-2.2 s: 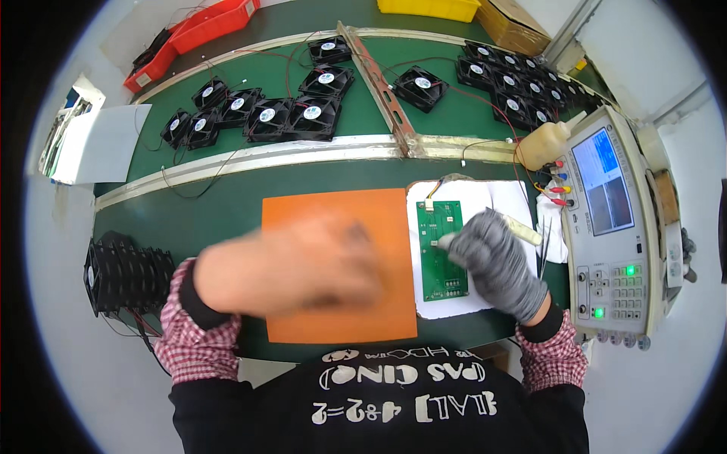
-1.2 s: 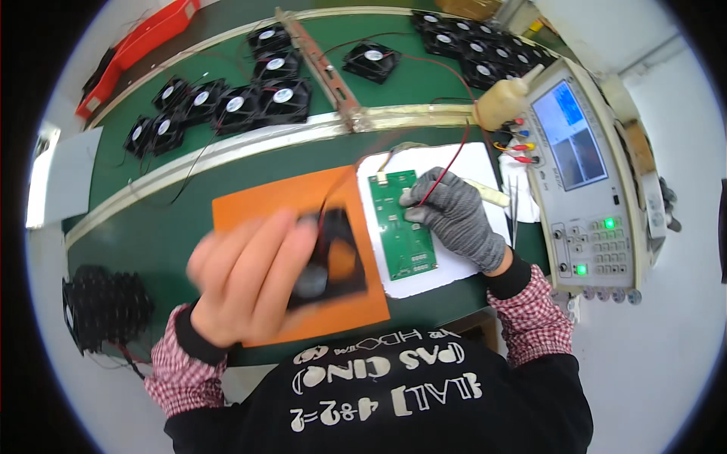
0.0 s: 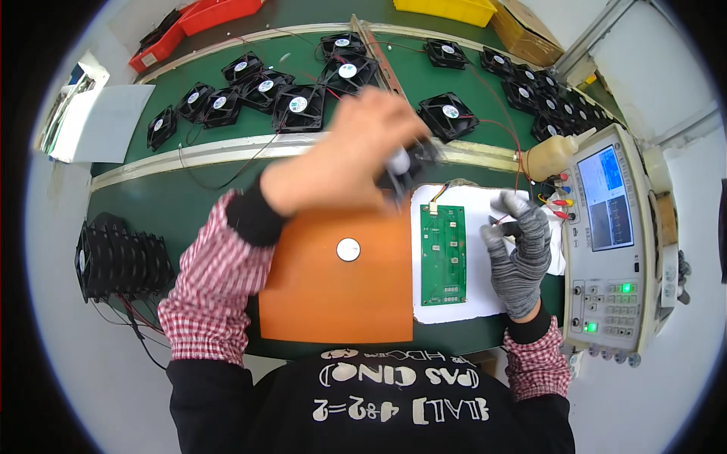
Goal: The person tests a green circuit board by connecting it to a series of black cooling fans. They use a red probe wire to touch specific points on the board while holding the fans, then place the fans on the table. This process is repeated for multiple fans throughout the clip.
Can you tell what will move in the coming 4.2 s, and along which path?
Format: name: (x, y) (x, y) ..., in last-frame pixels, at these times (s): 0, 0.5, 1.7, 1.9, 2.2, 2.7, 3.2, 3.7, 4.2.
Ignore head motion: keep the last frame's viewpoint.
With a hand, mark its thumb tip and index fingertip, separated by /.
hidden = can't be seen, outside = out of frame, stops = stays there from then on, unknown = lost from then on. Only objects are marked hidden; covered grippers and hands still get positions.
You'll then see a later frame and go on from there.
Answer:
black cooling fan: (402, 165) (277, 174) (331, 412) (424, 318) (493, 93) (556, 88) stops
black cooling fan: (299, 108) (299, 108) (299, 108) (299, 108) (299, 108) (507, 264) (326, 244) (351, 262) (350, 264)
left hand: (386, 197)/(420, 145) (268, 188)/(299, 155) (315, 420)/(349, 365) (395, 328)/(393, 235) (434, 118)/(438, 64) (466, 266)/(530, 204) (312, 207)/(314, 190) (354, 293)/(367, 219) (360, 290)/(368, 225)
right hand: (479, 231)/(494, 206) (466, 238)/(461, 225) (446, 250)/(454, 240) (447, 248)/(453, 241) (470, 230)/(480, 206) (444, 302)/(429, 259) (452, 254)/(453, 241) (456, 249)/(447, 237) (453, 254)/(443, 244)

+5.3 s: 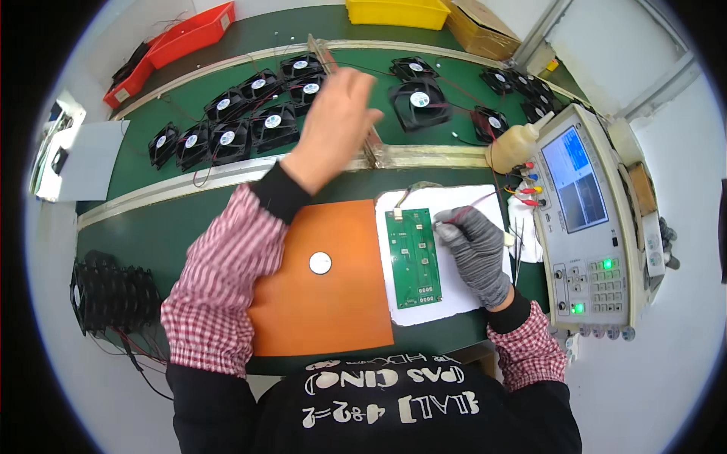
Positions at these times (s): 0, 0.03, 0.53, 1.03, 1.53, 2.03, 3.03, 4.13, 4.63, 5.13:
black cooling fan: (419, 104) (504, 118) stops
black cooling fan: (309, 91) (296, 93) (405, 367) (338, 258) (337, 258) (338, 367) (414, 67) stops
black cooling fan: (274, 126) (274, 126) (274, 126) (274, 126) (274, 126) (274, 126) (342, 236) (327, 264) (329, 267) (276, 353)
left hand: (383, 140)/(387, 98) (357, 119)/(358, 87) (348, 365)/(355, 363) (294, 263)/(301, 260) (342, 289)/(342, 214) (325, 382)/(304, 311) (310, 239)/(353, 199) (301, 267)/(331, 254) (345, 303)/(341, 227) (228, 409)/(308, 382)
right hand: (434, 239)/(435, 226) (437, 232)/(439, 218) (413, 291)/(391, 268) (425, 243)/(422, 235) (414, 254)/(427, 237) (413, 253)/(428, 239) (564, 217)/(561, 197) (429, 240)/(427, 232) (427, 251)/(426, 239) (422, 253)/(422, 240)

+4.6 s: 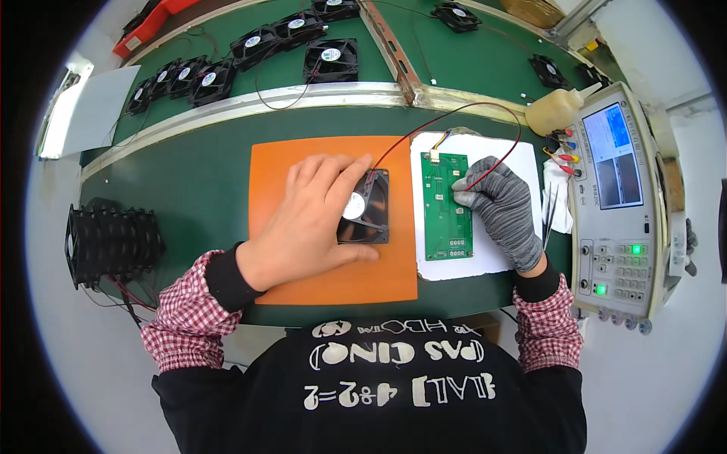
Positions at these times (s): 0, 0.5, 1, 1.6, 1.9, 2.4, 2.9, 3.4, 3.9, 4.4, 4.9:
black cooling fan: (354, 205) (283, 340) (497, 86) (531, 37) stops
black cooling fan: (331, 60) (331, 60) (331, 60) (417, 175) (250, 110) (350, 204) (293, 316) (519, 104) (527, 32) stops
black cooling fan: (299, 28) (299, 28) (299, 28) (299, 28) (299, 28) (299, 28) (299, 28) (299, 28) (398, 115) (303, 115) (370, 210)
left hand: (365, 251)/(369, 163) (219, 398)/(332, 355) (451, 135)/(478, 42) (455, 163)/(418, 70) (233, 66)/(249, 67) (362, 257)/(369, 159) (315, 414)/(383, 288) (462, 138)/(502, 62) (398, 153)/(404, 100) (309, 159)/(289, 77) (374, 252)/(385, 165)
right hand: (457, 201)/(457, 189) (452, 203)/(453, 189) (463, 195)/(470, 180) (455, 307)/(443, 290) (461, 221)/(462, 211) (462, 194)/(458, 186) (463, 199)/(459, 187) (476, 190)/(472, 183) (468, 204)/(483, 170) (474, 188)/(470, 173) (454, 201)/(456, 187)

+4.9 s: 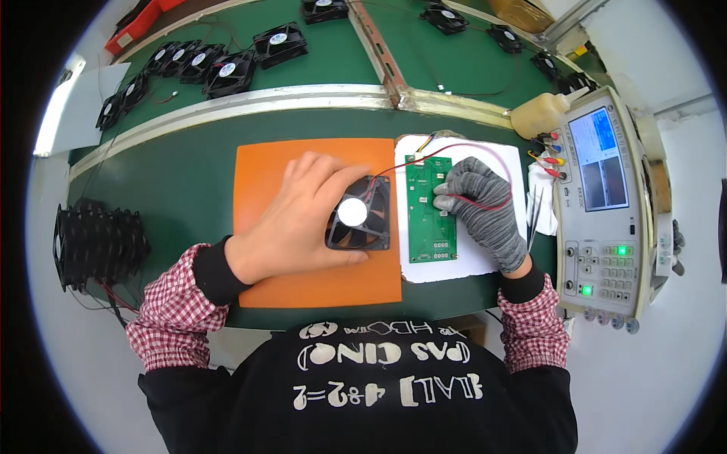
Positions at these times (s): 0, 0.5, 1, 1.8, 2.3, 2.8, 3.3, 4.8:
black cooling fan: (354, 212) (272, 288) (458, 269) (483, 79) (499, 44) stops
black cooling fan: (279, 43) (279, 43) (279, 43) (279, 43) (439, 255) (330, 180) (341, 199) (521, 34)
black cooling fan: (229, 73) (229, 73) (229, 73) (229, 73) (229, 73) (229, 73) (229, 73) (436, 314)
left hand: (358, 255)/(370, 167) (247, 377)/(359, 310) (416, 300)/(426, 260) (431, 113)/(439, 28) (411, 260)/(463, 249) (299, 180)/(336, 165) (343, 244)/(354, 157) (386, 314)/(440, 315)
right hand: (439, 203)/(441, 189) (436, 206)/(441, 191) (434, 207)/(441, 196) (444, 192)/(449, 183) (452, 215)/(466, 165) (447, 192)/(447, 182) (444, 201)/(436, 191) (434, 228)/(438, 197)

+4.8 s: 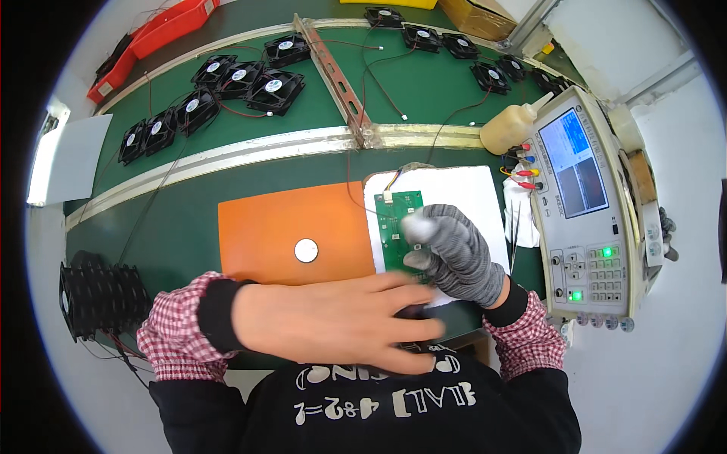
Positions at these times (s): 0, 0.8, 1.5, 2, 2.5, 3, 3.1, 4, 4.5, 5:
black cooling fan: (407, 329) (323, 258) (269, 355) (415, 214) (460, 55) stops
black cooling fan: (274, 91) (274, 91) (274, 91) (274, 91) (390, 189) (259, 164) (280, 182) (321, 238) (239, 336) (438, 89)
left hand: (368, 333)/(417, 332) (322, 284)/(319, 202) (223, 417)/(324, 407) (394, 247)/(386, 132) (375, 212)/(413, 165) (257, 188)/(283, 161) (256, 191)/(285, 164) (334, 282)/(338, 196) (182, 365)/(308, 328) (403, 103)/(384, 44)
right hand: (412, 253)/(408, 224) (420, 236)/(421, 224) (417, 232)/(423, 224) (417, 228)/(424, 220) (430, 211)/(464, 160) (433, 218)/(426, 209) (442, 213)/(435, 203) (421, 230)/(422, 218) (418, 232)/(422, 221) (436, 215)/(441, 205)

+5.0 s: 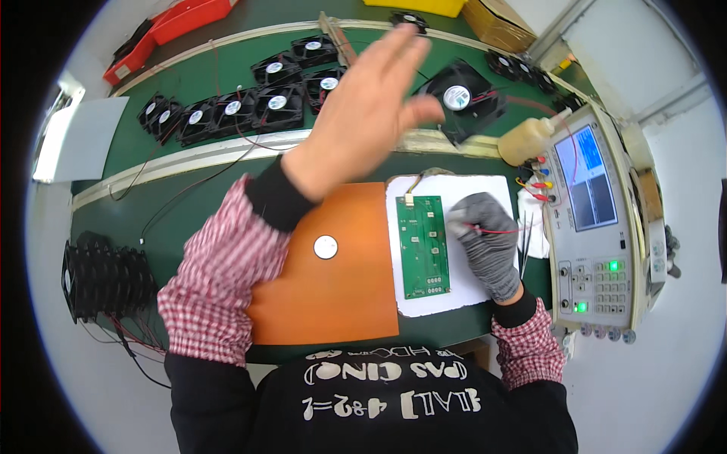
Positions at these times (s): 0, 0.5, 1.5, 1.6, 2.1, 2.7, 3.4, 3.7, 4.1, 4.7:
black cooling fan: (327, 87) (477, 229) (319, 250) (318, 256) (331, 259) (307, 375) (440, 55) stops
black cooling fan: (278, 107) (278, 107) (278, 107) (278, 107) (278, 107) (278, 107) (383, 124) (207, 40) (320, 243) (332, 244)
left hand: (423, 112)/(405, 49) (442, 226)/(459, 139) (296, 264)/(336, 201) (313, 293)/(364, 220) (344, 287)/(350, 215) (286, 375)/(294, 290) (374, 174)/(372, 173) (237, 107)/(225, 108) (323, 247)/(314, 212) (331, 285)/(346, 202)
right hand: (448, 226)/(454, 216) (435, 266)/(422, 226) (438, 233)/(432, 224) (436, 235)/(430, 224) (432, 239)/(431, 229) (429, 241)/(429, 230) (436, 247)/(438, 202) (435, 362)/(421, 347) (443, 226)/(439, 215) (437, 240)/(425, 226)

